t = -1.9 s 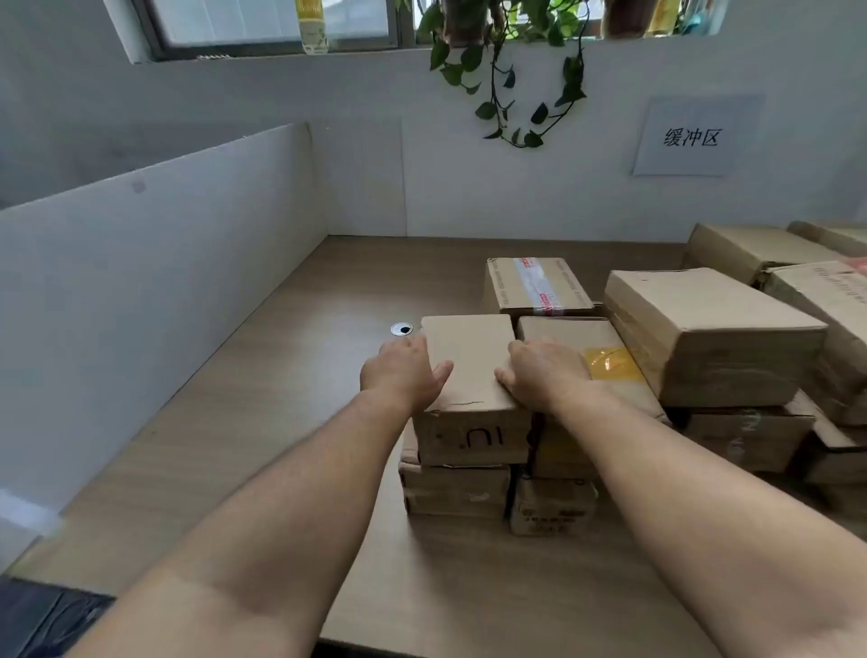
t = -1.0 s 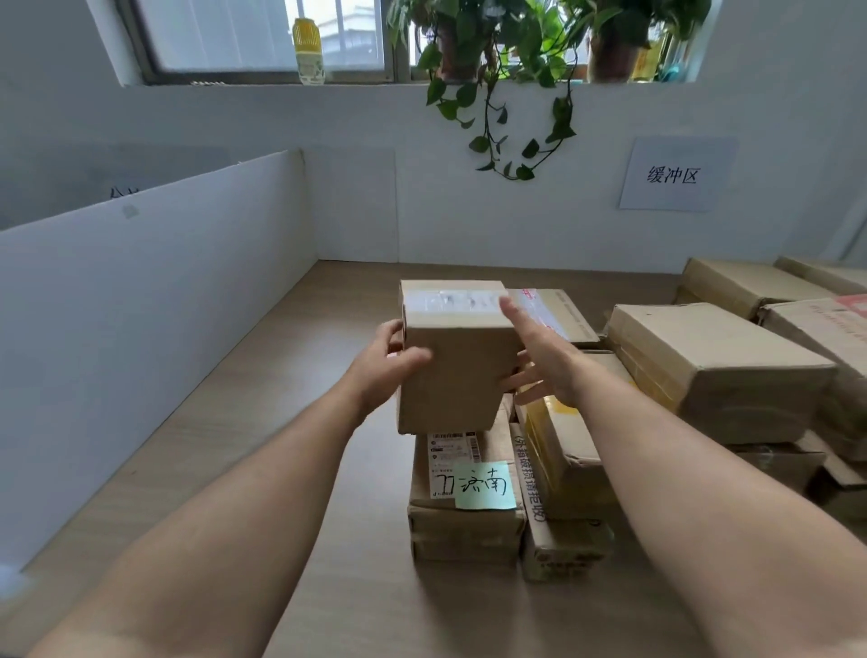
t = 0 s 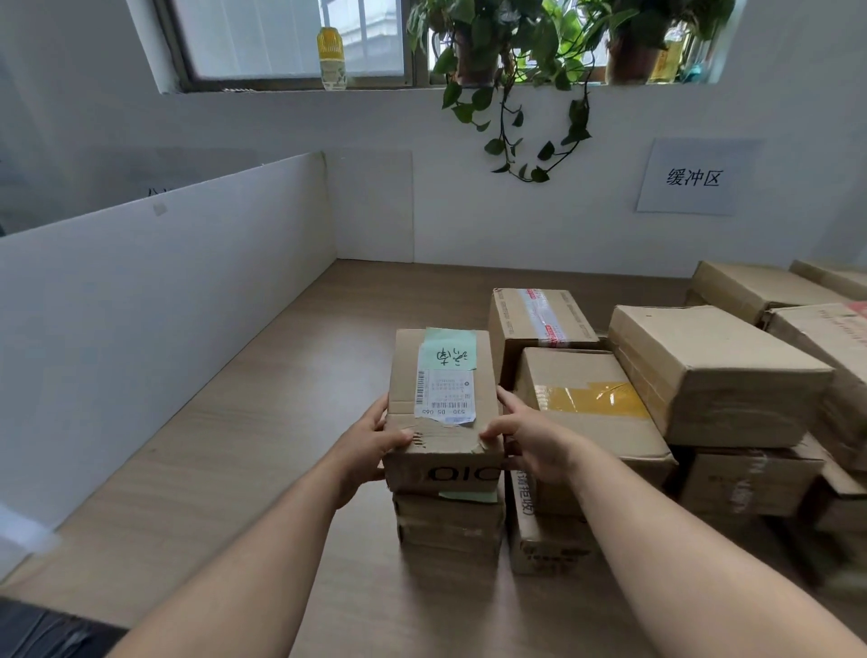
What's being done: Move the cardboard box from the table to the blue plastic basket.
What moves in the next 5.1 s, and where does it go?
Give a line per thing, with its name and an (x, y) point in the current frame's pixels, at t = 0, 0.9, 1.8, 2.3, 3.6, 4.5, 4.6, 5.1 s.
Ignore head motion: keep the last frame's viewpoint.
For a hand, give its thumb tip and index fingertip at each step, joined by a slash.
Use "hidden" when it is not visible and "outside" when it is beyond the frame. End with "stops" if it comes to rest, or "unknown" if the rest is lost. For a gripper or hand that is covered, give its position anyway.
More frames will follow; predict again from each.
small cardboard box with black lettering and green note: (443, 407) (378, 435) outside outside outside outside stops
left hand: (411, 433)/(410, 389) (348, 515)/(327, 447) outside outside outside outside outside (138, 657)/(120, 619)
right hand: (483, 439)/(488, 388) (437, 496)/(430, 407) outside outside outside outside outside (221, 594)/(252, 559)

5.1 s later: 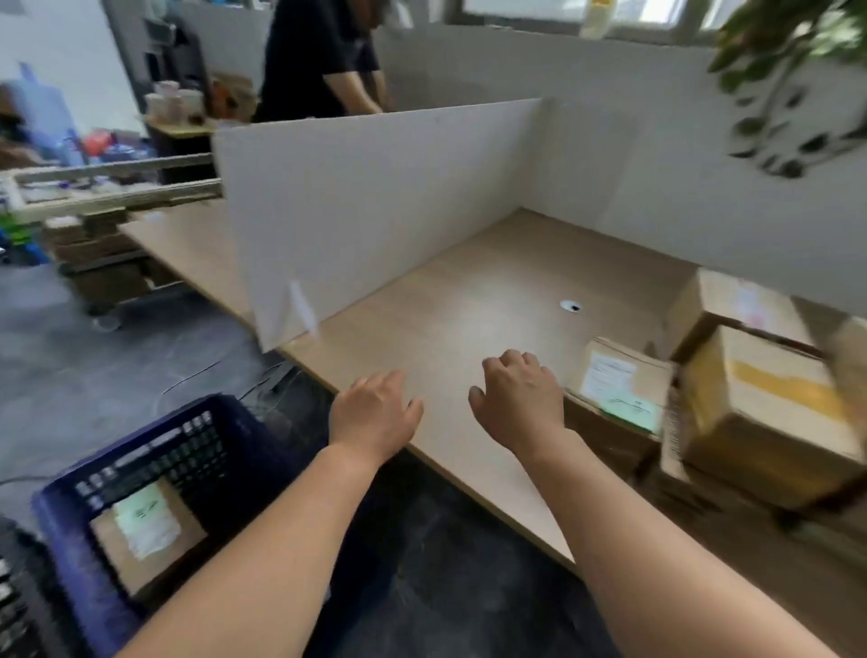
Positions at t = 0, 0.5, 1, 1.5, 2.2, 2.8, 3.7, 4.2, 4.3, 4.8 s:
cardboard box with yellow tape: (765, 414) (765, 414) (770, 413) (756, 408) (807, 368) (771, 395) (687, 398) (599, 400) (572, 401) (366, 426)
left hand: (420, 390)/(403, 370) (670, 422)/(645, 384) (777, 406)/(742, 383) (764, 402)/(737, 376) (801, 383)/(784, 319) (800, 386)/(770, 307) (695, 380)/(677, 354) (545, 389)/(528, 363) (502, 400)/(488, 371) (278, 478)/(260, 437)
right hand: (475, 377)/(488, 371) (742, 422)/(750, 411) (854, 441)/outside (819, 442)/(848, 442) outside outside (795, 461)/(755, 392) (681, 438)/(650, 384) (651, 434)/(613, 383) (419, 436)/(396, 399)

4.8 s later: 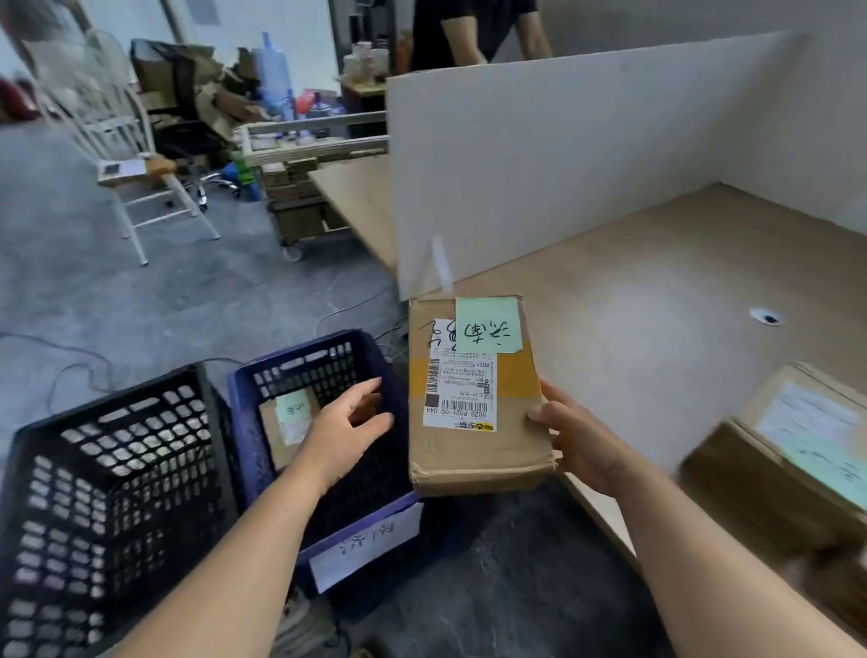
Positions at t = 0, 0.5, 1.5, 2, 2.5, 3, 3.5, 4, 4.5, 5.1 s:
cardboard box with yellow tape: (477, 393) (353, 376) (341, 378) (344, 394) (343, 401) stops
left hand: (389, 419)/(381, 377) (275, 411)/(269, 378) (318, 408)/(305, 393) (328, 419)/(315, 407) (330, 427)/(319, 411) (315, 396)/(303, 379) (437, 382)/(423, 345) (762, 433)/(735, 366) outside outside
right hand: (530, 420)/(513, 374) (378, 382)/(380, 353) (361, 377)/(364, 361) (361, 399)/(362, 376) (360, 413)/(363, 397) (353, 390)/(364, 379) (477, 376)/(492, 376) (813, 436)/(829, 428) outside outside

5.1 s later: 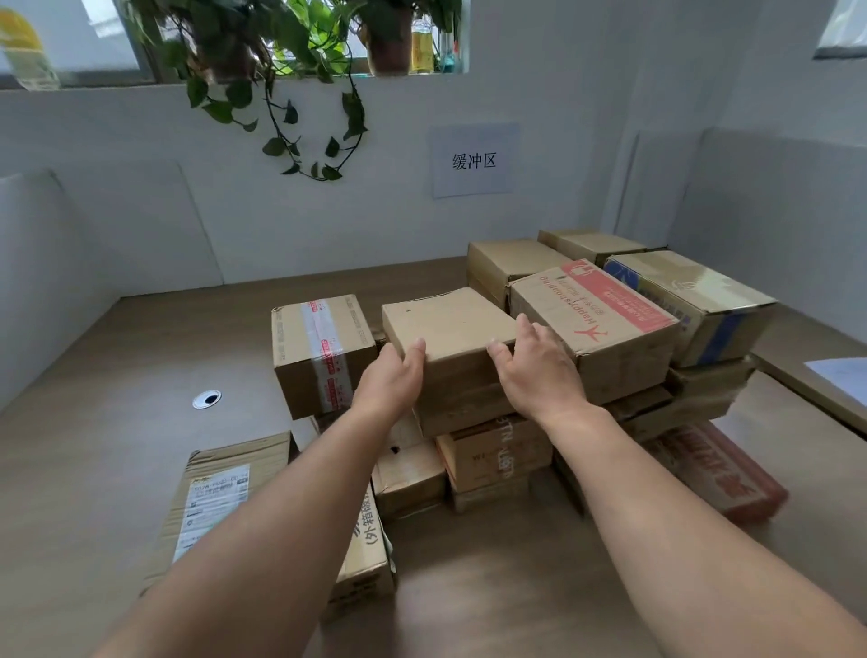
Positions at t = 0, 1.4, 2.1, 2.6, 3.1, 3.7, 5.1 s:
large plain cardboard box with green note: (454, 355) (393, 369) (345, 367) (180, 485) outside hidden outside
left hand: (419, 337)/(401, 345) (279, 334)/(351, 383) (299, 426)/(305, 406) (79, 619)/(68, 563) outside unknown
right hand: (493, 337)/(522, 314) (477, 359)/(450, 361) (416, 434)/(411, 357) (287, 528)/(263, 444) outside unknown

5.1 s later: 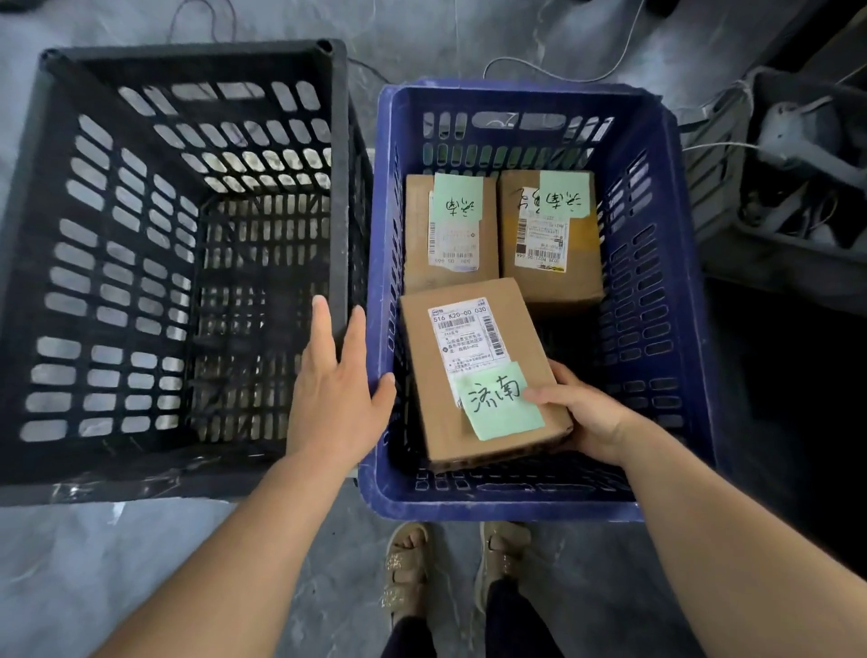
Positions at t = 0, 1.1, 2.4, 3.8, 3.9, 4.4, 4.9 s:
large plain cardboard box with green note: (484, 370) (455, 375) stops
left hand: (390, 367)/(351, 299) (392, 367)/(361, 300) outside unknown
right hand: (516, 405)/(522, 360) (478, 388)/(495, 360) unknown

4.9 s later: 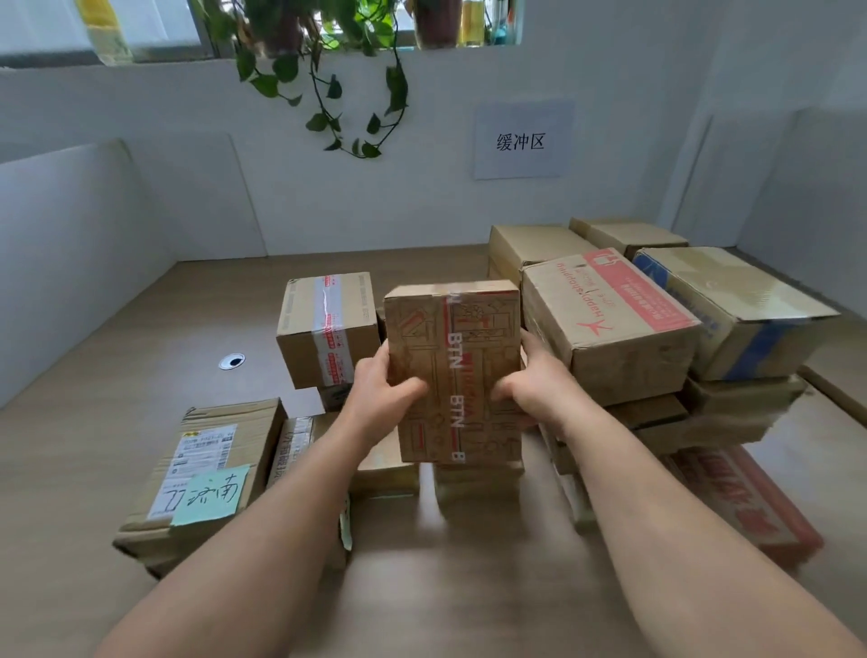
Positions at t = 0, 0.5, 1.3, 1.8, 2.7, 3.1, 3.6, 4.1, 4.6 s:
cardboard box with printed tape and blue note: (455, 372) (449, 420) (315, 483) (45, 639) outside outside outside outside outside
left hand: (430, 375)/(423, 353) (365, 380)/(393, 394) (264, 569)/(229, 488) outside unknown
right hand: (490, 388)/(498, 331) (508, 376)/(484, 392) (396, 565)/(373, 443) outside/(148, 563) outside outside outside outside outside

